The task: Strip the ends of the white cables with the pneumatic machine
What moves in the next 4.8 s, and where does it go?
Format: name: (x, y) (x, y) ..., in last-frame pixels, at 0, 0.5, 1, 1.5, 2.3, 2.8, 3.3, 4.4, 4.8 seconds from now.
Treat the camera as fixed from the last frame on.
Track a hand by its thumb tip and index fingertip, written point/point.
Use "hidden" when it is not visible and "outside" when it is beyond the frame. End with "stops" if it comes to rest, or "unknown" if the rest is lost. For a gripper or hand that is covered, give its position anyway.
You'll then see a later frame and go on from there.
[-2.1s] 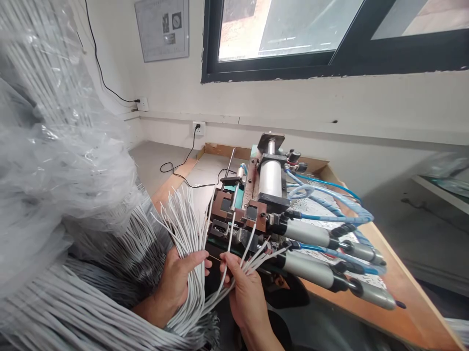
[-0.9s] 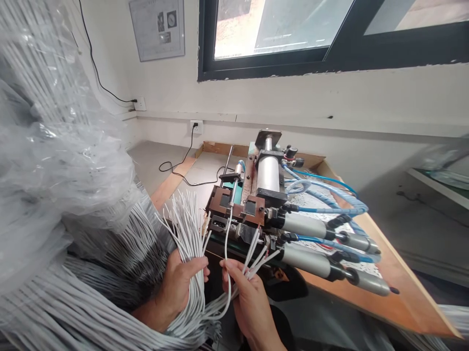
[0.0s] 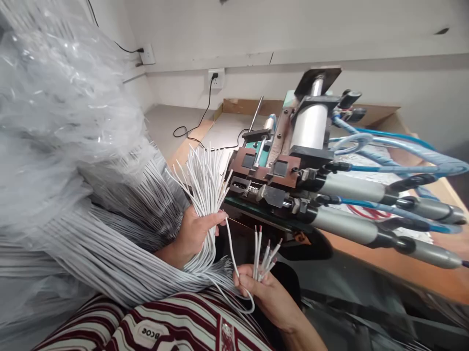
large bundle of white cables: (207, 213) (202, 211) (201, 212) (200, 209) (206, 204) (207, 207) (204, 203) (214, 191) (215, 192)
small bunch of stripped white cables: (261, 268) (268, 278) (264, 276) (271, 230) hidden hidden hidden hidden hidden
small bunch of stripped white cables: hidden hidden hidden hidden hidden (232, 199) (248, 205) (273, 208) (274, 203)
left hand: (226, 214)/(223, 213) (219, 210)/(215, 209) (219, 215)/(215, 214) (218, 208)/(214, 207) (224, 205)/(219, 202) (228, 208)/(223, 201) (223, 201)/(214, 195) (233, 190)/(226, 185) (235, 189)/(227, 184)
right hand: (242, 275)/(236, 287) (251, 288)/(245, 301) (245, 288)/(241, 300) (248, 223)/(240, 224) (247, 248)/(255, 247) (222, 219)/(218, 220) (248, 207)/(236, 211) (247, 203)/(240, 204) (247, 196)/(240, 200)

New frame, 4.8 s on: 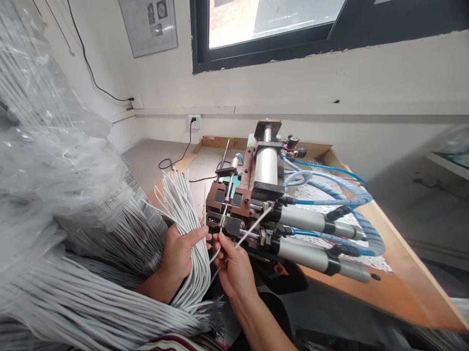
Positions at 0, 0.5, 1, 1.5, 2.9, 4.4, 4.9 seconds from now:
large bundle of white cables: (191, 231) (193, 237) (192, 240) (191, 241) (190, 249) (189, 252) (187, 252)
small bunch of stripped white cables: (243, 239) (242, 251) (242, 251) (236, 255) (242, 255) (238, 251) (240, 251)
left hand: (207, 228)/(201, 223) (208, 237)/(203, 232) (206, 239)/(203, 236) (207, 241)/(202, 233) (206, 248)/(203, 243) (203, 251)/(200, 248) (203, 250)/(201, 247)
right hand: (220, 234)/(215, 236) (216, 245)/(210, 250) (220, 241)/(216, 249) (209, 250)/(206, 252) (219, 246)/(214, 249) (216, 242)/(213, 250) (217, 242)/(216, 246)

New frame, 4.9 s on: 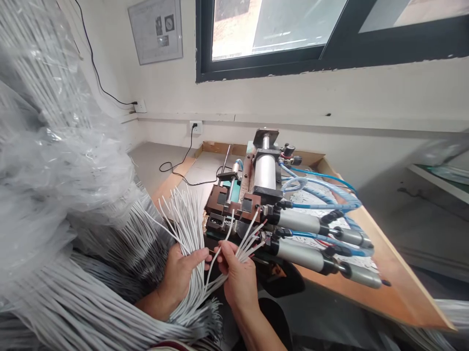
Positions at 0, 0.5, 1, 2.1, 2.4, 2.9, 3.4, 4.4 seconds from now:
right hand: (221, 242)/(219, 246) (223, 231)/(223, 237) (215, 240)/(211, 243) (215, 241)/(211, 247) (222, 246)/(219, 248) (217, 239)/(211, 244) (225, 241)/(221, 247) (221, 240)/(217, 245)

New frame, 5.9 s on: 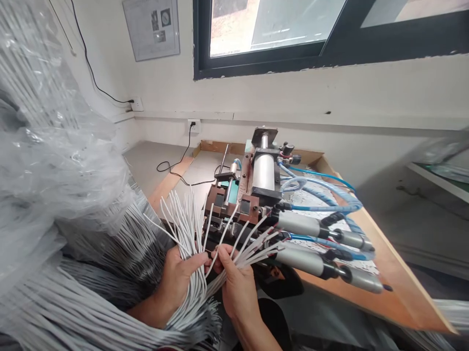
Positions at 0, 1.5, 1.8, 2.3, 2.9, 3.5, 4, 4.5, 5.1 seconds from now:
large bundle of white cables: (193, 254) (190, 251) (190, 254) (189, 255) (191, 252) (184, 252) (187, 255) (181, 245) (180, 237)
small bunch of stripped white cables: (245, 256) (247, 250) (243, 245) (247, 263) (250, 263) (241, 285) (237, 312) (237, 300) (254, 269)
left hand: (208, 255)/(206, 253) (204, 249)/(201, 245) (205, 253)/(203, 250) (204, 252)/(201, 251) (205, 251)/(202, 249) (201, 250)/(197, 248) (207, 257)/(205, 252) (199, 241)/(196, 238) (195, 230)/(192, 228)
right hand: (220, 248)/(216, 254) (221, 243)/(219, 247) (217, 241)/(212, 242) (220, 256)/(216, 258) (220, 258)/(220, 268) (216, 279)/(213, 279) (210, 307)/(207, 303) (209, 296)/(207, 297) (227, 256)/(223, 254)

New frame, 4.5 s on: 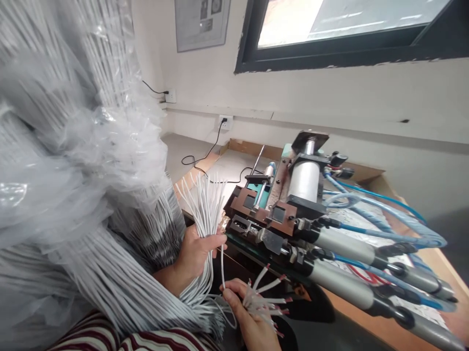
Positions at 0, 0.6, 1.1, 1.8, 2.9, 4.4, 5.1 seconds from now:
large bundle of white cables: (206, 234) (206, 226) (208, 228) (216, 255) (232, 313) (189, 269) (186, 232)
small bunch of stripped white cables: (256, 301) (280, 277) (277, 259) (275, 318) hidden hidden hidden
single white cable: hidden hidden hidden hidden hidden (211, 295) (248, 247)
left hand: (225, 235)/(222, 231) (222, 223)/(218, 220) (224, 226)/(220, 223) (241, 264)/(236, 260) outside (211, 271)/(210, 260) (202, 224)/(199, 224)
right hand: (227, 289)/(224, 290) (251, 256)/(245, 253) (247, 247)/(243, 251) (247, 298)/(243, 290) (293, 340)/outside (214, 319)/(205, 314) (246, 252)/(238, 247)

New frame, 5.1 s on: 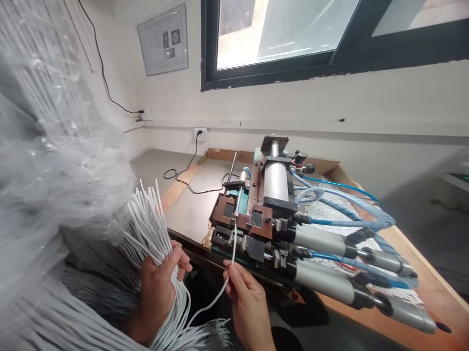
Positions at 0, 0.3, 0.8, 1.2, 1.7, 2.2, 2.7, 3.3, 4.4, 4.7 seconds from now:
large bundle of white cables: (163, 258) (173, 253) (182, 253) (194, 267) (195, 263) (199, 257) (200, 255) (200, 256) (181, 256) (187, 256)
single white cable: hidden hidden hidden (211, 258) (227, 259) (233, 253) (233, 251) (232, 250) (217, 295) (236, 264)
left hand: (180, 246)/(178, 247) (188, 244)/(187, 245) (194, 243)/(195, 244) (209, 262)/(206, 255) (211, 258)/(209, 253) (214, 251)/(211, 248) (216, 251)/(211, 248) (217, 252)/(212, 249) (201, 250)/(194, 246) (206, 249)/(198, 244)
right hand: (231, 267)/(224, 263) (231, 260)/(224, 264) (225, 310)/(227, 324) (213, 280)/(208, 270) (226, 270)/(219, 266) (234, 259)/(228, 258) (235, 256)/(228, 257) (233, 254)/(228, 256) (223, 307)/(216, 311) (236, 270)/(228, 269)

